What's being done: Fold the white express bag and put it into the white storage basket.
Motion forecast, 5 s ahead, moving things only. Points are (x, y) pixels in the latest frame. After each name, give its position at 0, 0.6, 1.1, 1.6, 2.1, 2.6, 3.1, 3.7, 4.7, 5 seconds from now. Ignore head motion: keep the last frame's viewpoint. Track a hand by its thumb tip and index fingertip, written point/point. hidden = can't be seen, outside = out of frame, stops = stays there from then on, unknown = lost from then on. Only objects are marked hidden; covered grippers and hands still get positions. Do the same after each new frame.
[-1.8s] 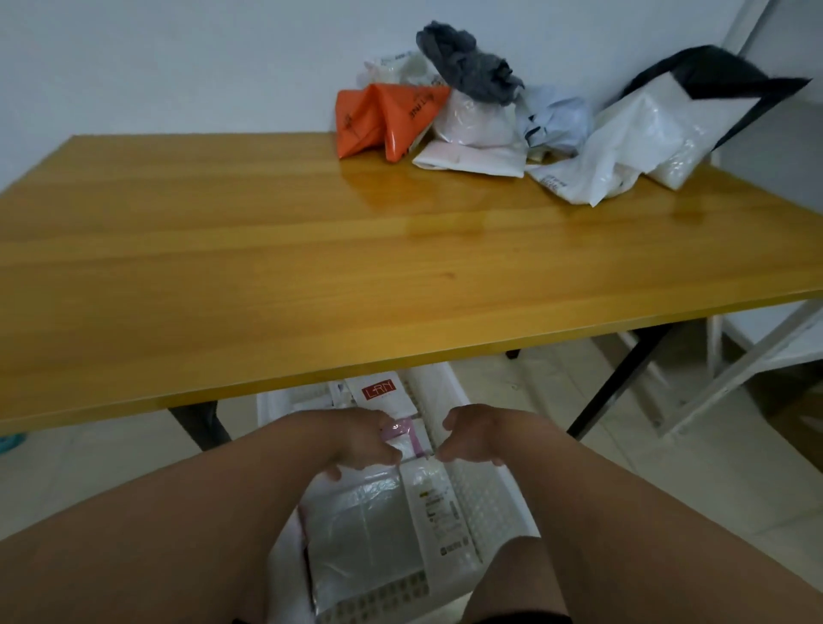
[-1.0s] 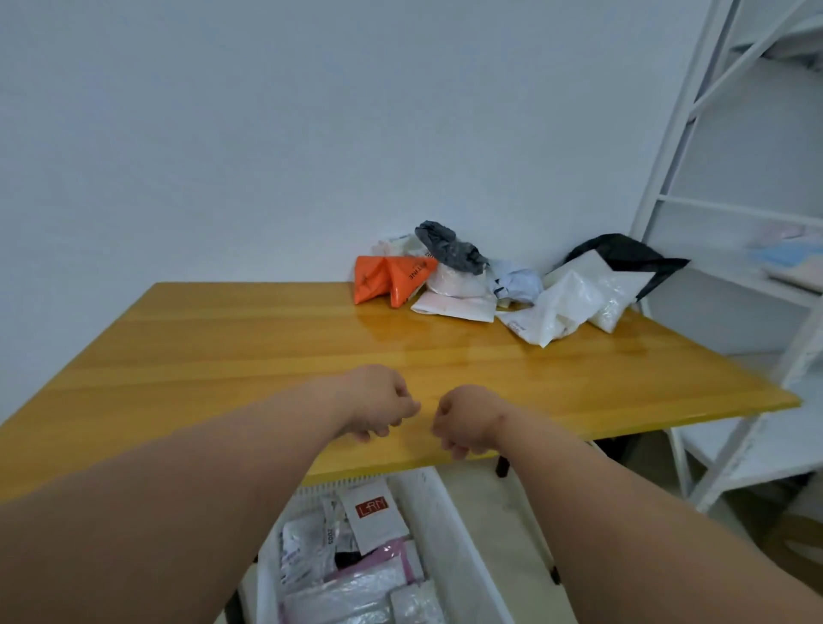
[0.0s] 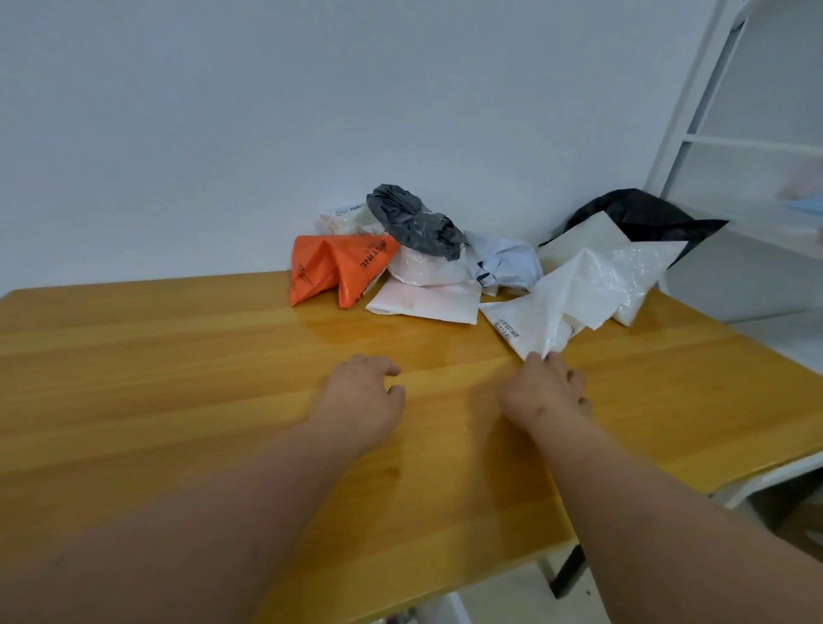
white padded express bag: (561, 301) (495, 341) (352, 364) (352, 389) (356, 378) (302, 417) (286, 450) (274, 491) (277, 476) (278, 464)
left hand: (399, 381)/(397, 366) (376, 386)/(361, 375) (209, 468)/(231, 419) (219, 497)/(221, 453) (217, 474)/(258, 394) (119, 487)/(187, 400) (28, 534)/(130, 431) (89, 552)/(125, 544) (241, 493)/(216, 434) (254, 470)/(237, 407)
right hand: (516, 383)/(532, 355) (429, 409)/(438, 380) (310, 471)/(299, 427) (242, 493)/(228, 487) (369, 445)/(334, 396) (406, 424)/(373, 413) (456, 443)/(441, 460) (436, 398)/(421, 430) (272, 492)/(328, 434) (243, 490)/(310, 403)

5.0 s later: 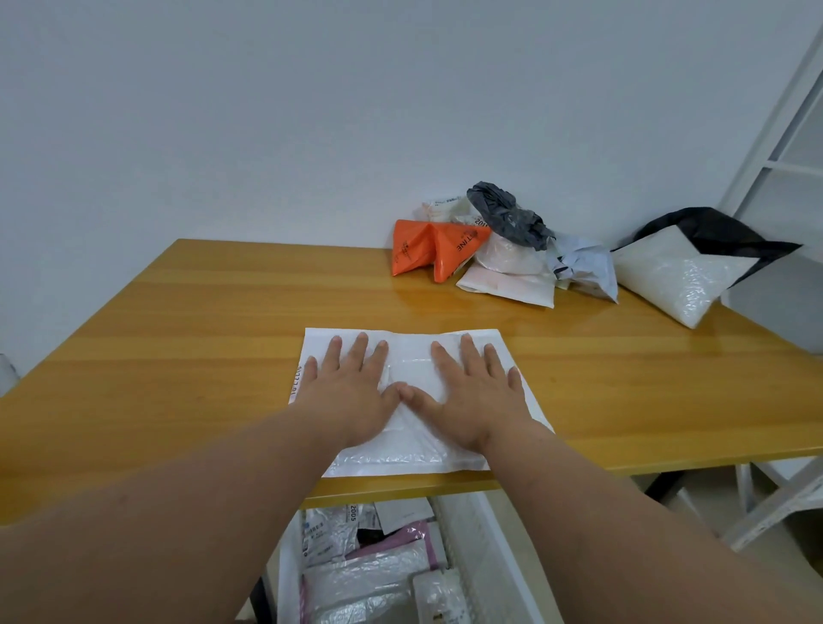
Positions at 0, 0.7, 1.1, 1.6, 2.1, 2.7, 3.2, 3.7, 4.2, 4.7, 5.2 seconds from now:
white padded express bag: (406, 383) (406, 384) (406, 389) (406, 390) (409, 390) (410, 399) (409, 400) (409, 402) (409, 385) (404, 385) (410, 401)
left hand: (400, 378)/(381, 336) (406, 385)/(385, 346) (405, 388)/(384, 348) (403, 391)/(385, 351) (403, 391)/(385, 352) (408, 359)/(396, 332) (410, 369)/(396, 336) (410, 368)/(396, 337) (402, 388)/(386, 351) (402, 388)/(384, 351) (387, 398)/(371, 364)
right hand: (403, 384)/(436, 340) (414, 385)/(432, 349) (413, 393)/(430, 354) (413, 396)/(430, 359) (412, 396)/(430, 361) (418, 367)/(434, 333) (417, 376)/(441, 345) (417, 375)/(442, 345) (407, 386)/(416, 356) (407, 386)/(416, 357) (410, 406)/(434, 378)

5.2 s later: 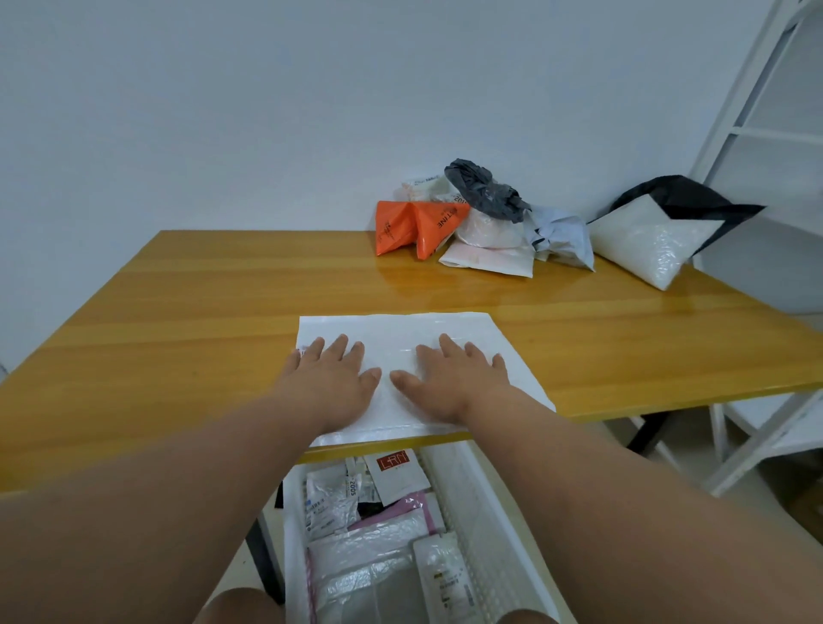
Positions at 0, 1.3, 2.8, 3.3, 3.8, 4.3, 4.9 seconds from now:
white padded express bag: (396, 367) (365, 359) (357, 346) (363, 236) (355, 366) (353, 364) (350, 358)
left hand: (374, 364)/(358, 335) (379, 371)/(350, 336) (307, 321)/(324, 309) (317, 241)/(292, 159) (351, 398)/(346, 356) (357, 394)/(341, 356) (343, 358)/(336, 340)
right hand: (395, 369)/(419, 345) (410, 385)/(431, 347) (412, 365)/(408, 375) (437, 278)/(422, 271) (395, 360)/(403, 311) (362, 398)/(383, 359) (359, 359)/(377, 348)

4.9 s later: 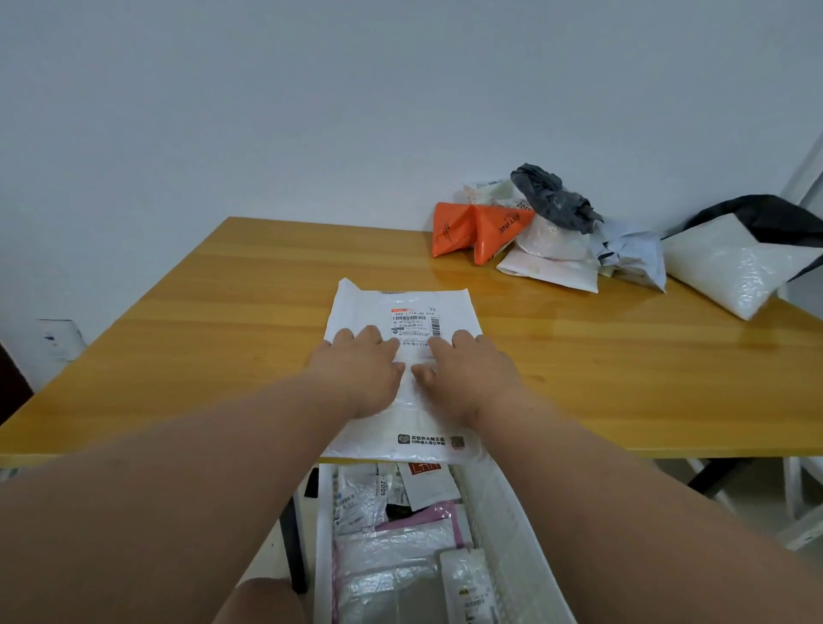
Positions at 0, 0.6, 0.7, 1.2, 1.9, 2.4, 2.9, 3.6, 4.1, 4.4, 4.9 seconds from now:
white padded express bag: (408, 359) (407, 364) (406, 364) (405, 368) (405, 377) (408, 378) (407, 378) (403, 372) (409, 363) (409, 364) (408, 373)
left hand: (402, 359)/(394, 340) (400, 344)/(390, 322) (394, 339)/(389, 321) (388, 334)/(388, 326) (397, 315)/(388, 300) (398, 315)/(392, 290) (398, 314)/(392, 289) (384, 322)/(376, 305) (399, 365)/(390, 331) (398, 365)/(389, 329) (399, 378)/(388, 353)
right hand: (419, 361)/(434, 352) (417, 332)/(427, 340) (414, 327)/(425, 329) (412, 329)/(426, 332) (401, 319)/(406, 304) (406, 314)/(410, 296) (404, 315)/(411, 296) (417, 327)/(428, 313) (410, 368)/(430, 334) (410, 368)/(430, 335) (414, 384)/(427, 386)

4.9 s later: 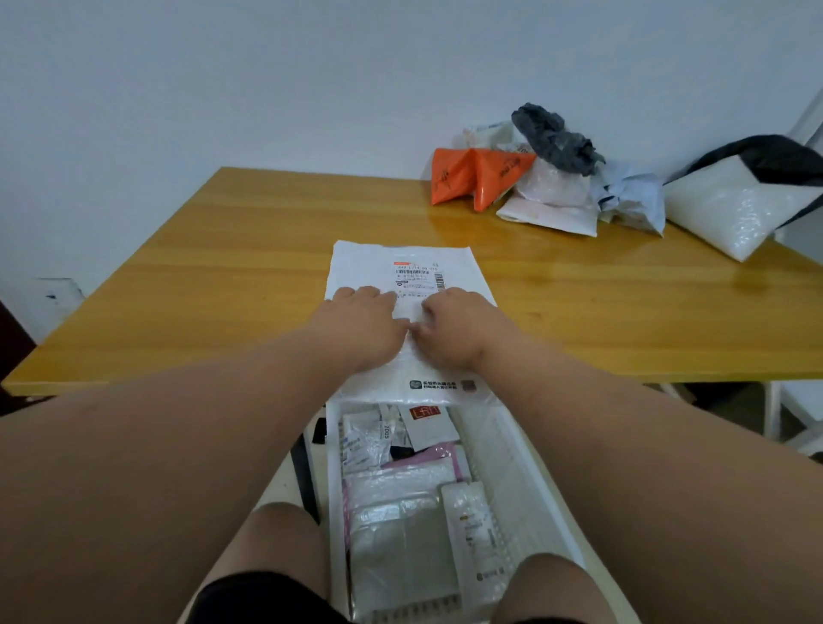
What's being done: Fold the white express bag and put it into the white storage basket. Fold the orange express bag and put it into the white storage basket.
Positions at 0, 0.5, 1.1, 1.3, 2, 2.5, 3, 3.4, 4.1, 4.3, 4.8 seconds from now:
white padded express bag: (410, 311) (412, 318) (416, 335) (431, 333) (415, 345) (443, 390) (524, 527) (461, 592) (435, 499) (430, 498) (427, 536)
left hand: (402, 315)/(390, 293) (409, 324)/(393, 292) (382, 316)/(377, 315) (416, 340)/(394, 307) (356, 323)/(320, 288) (328, 350)/(328, 284) (438, 428)/(431, 426) (375, 522)/(379, 497) (392, 494)/(400, 468) (395, 487)/(395, 451) (417, 466)/(409, 434)
right hand: (416, 320)/(429, 324) (416, 331)/(428, 300) (422, 337)/(448, 350) (448, 337)/(455, 322) (495, 335)/(511, 316) (546, 369)/(562, 327) (585, 447)/(588, 454) (544, 505)/(550, 511) (494, 477)/(486, 469) (493, 485)/(485, 474) (481, 471)/(489, 473)

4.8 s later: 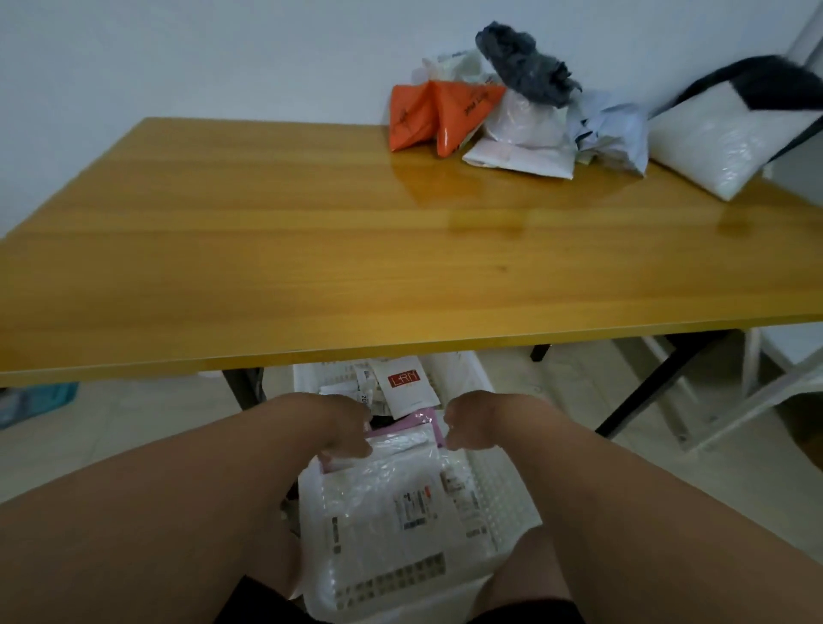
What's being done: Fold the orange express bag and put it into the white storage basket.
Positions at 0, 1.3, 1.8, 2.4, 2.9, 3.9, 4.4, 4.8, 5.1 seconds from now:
orange express bag: (440, 113) (440, 113) (440, 113) (418, 120) (404, 135) (380, 237) (366, 281) stops
left hand: (375, 440)/(370, 406) (433, 186)/(425, 176) (408, 162)/(401, 144) (407, 156)/(373, 108) (370, 117)/(372, 85) (296, 134)/(296, 165) (346, 225)/(330, 192) (348, 245)/(328, 215) (352, 250)/(331, 217)
right hand: (448, 439)/(458, 440) (490, 199)/(479, 200) (428, 153)/(435, 130) (442, 137)/(444, 130) (445, 104)/(440, 101) (467, 120)/(468, 124) (370, 212)/(391, 207) (363, 240)/(396, 221) (360, 245)/(395, 221)

